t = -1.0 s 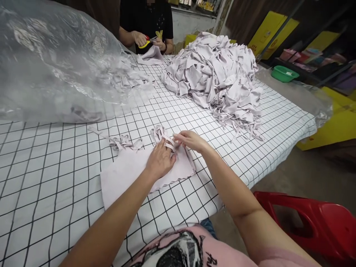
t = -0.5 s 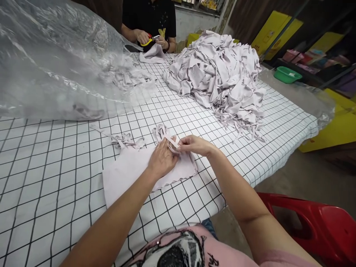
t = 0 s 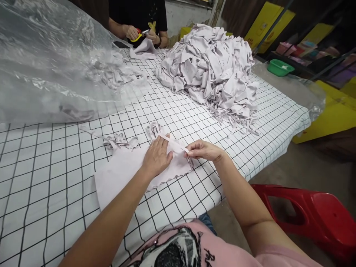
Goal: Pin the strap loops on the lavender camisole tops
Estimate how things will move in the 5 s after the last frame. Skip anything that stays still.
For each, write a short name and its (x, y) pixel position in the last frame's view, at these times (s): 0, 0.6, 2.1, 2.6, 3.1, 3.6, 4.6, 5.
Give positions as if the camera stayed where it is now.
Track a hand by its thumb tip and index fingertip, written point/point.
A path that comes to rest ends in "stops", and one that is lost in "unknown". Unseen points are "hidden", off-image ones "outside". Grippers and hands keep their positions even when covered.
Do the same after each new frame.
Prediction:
left hand: (172, 151)/(170, 136) (173, 143)/(173, 146) (178, 174)/(179, 178) (169, 167)/(172, 170) (160, 155)/(157, 156) (159, 156)/(159, 160) stops
right hand: (188, 154)/(187, 157) (171, 137)/(175, 141) (185, 160)/(187, 167) (173, 165)/(170, 167) (161, 147)/(160, 148) (159, 153)/(158, 154) (161, 152)/(162, 155) (162, 147)/(166, 153)

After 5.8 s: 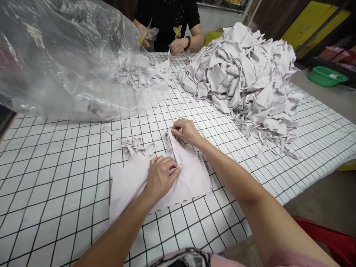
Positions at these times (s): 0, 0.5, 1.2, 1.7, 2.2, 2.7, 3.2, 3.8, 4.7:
lavender camisole top: (160, 179) (161, 178) (160, 187) (154, 186) (152, 187) (153, 188) (156, 185) (152, 192) (155, 188)
left hand: (181, 168)/(176, 171) (179, 165)/(179, 154) (170, 173)/(171, 156) (153, 177)/(157, 166) (155, 177)/(158, 164) (154, 177)/(159, 161) (154, 175)/(157, 156) (143, 167)/(151, 164) (137, 167)/(138, 172)
right hand: (172, 130)/(174, 133) (177, 131)/(179, 133) (165, 145)/(166, 144) (128, 156)/(133, 154) (125, 156)/(132, 153) (166, 203)/(154, 205) (150, 198)/(160, 197) (144, 159)/(153, 163) (143, 165)/(142, 166)

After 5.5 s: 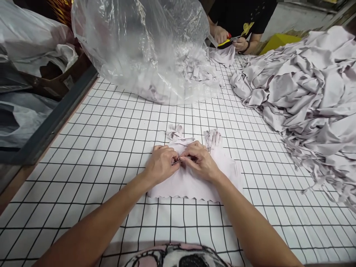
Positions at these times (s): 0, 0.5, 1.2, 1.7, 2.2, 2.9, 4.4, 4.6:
left hand: (179, 161)/(175, 166) (179, 161)/(176, 166) (179, 162)/(177, 166) (176, 161)/(176, 166) (181, 164)/(188, 156) (191, 181)/(200, 164) (248, 193)/(261, 168) unknown
right hand: (182, 158)/(181, 160) (182, 159)/(182, 161) (184, 159)/(184, 162) (190, 152)/(191, 161) (182, 119)/(181, 120) (199, 131)/(195, 124) outside/(319, 260) unknown

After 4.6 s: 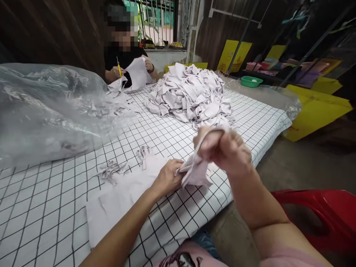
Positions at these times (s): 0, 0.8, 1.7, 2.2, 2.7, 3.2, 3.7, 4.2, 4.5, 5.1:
lavender camisole top: (196, 168) (183, 182) (186, 179) (187, 148) (152, 145) (141, 194) (211, 148) (205, 169) (202, 168) (173, 177)
right hand: (222, 134)/(197, 148) (195, 182)/(199, 177) (196, 164)/(197, 168) (229, 114)/(226, 110) (215, 112)/(214, 116) (123, 163)/(116, 153) (206, 123)/(208, 120) (168, 170)/(173, 170) (168, 171)/(174, 171) (147, 142)/(162, 144)

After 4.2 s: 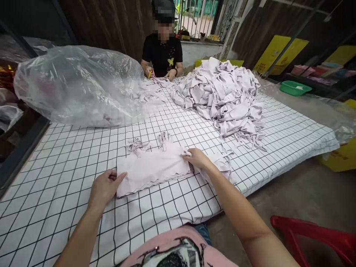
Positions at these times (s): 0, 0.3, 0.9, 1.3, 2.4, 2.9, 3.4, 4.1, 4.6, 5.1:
lavender camisole top: (219, 166) (217, 164) (198, 156) (191, 162) (122, 72) (148, 153) (151, 169) (153, 166) (154, 168) (151, 167)
left hand: (126, 173)/(117, 178) (127, 173)/(118, 165) (199, 168)/(193, 138) (172, 178)/(169, 175) (46, 30)/(58, 49) (117, 166)/(122, 164) (115, 190)/(124, 188) (134, 187)/(140, 173) (174, 159)/(177, 151) (175, 159)/(176, 150)
right hand: (183, 157)/(187, 159) (183, 159)/(188, 160) (185, 120)/(193, 127) (183, 109)/(195, 112) (161, 44)/(169, 50) (179, 145)/(179, 145) (188, 172)/(186, 171) (184, 171)/(179, 163) (167, 140)/(171, 141) (192, 152)/(186, 151)

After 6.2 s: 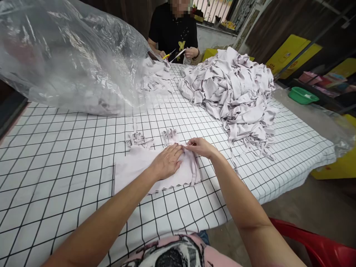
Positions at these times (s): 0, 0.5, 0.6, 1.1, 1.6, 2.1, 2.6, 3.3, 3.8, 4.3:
left hand: (182, 161)/(184, 151) (181, 161)/(182, 151) (181, 161)/(182, 151) (181, 161)/(182, 151) (177, 158)/(179, 151) (175, 161)/(173, 155) (172, 160)/(170, 160) (172, 160)/(171, 162) (173, 160)/(171, 163) (173, 160)/(170, 160)
right hand: (185, 147)/(189, 149) (211, 172)/(206, 180) (208, 175)/(202, 181) (219, 182)/(213, 187) (186, 144)/(186, 146) (178, 147)/(178, 147) (174, 153)/(177, 150) (173, 156)/(175, 158) (175, 157)/(177, 160) (172, 133)/(174, 137)

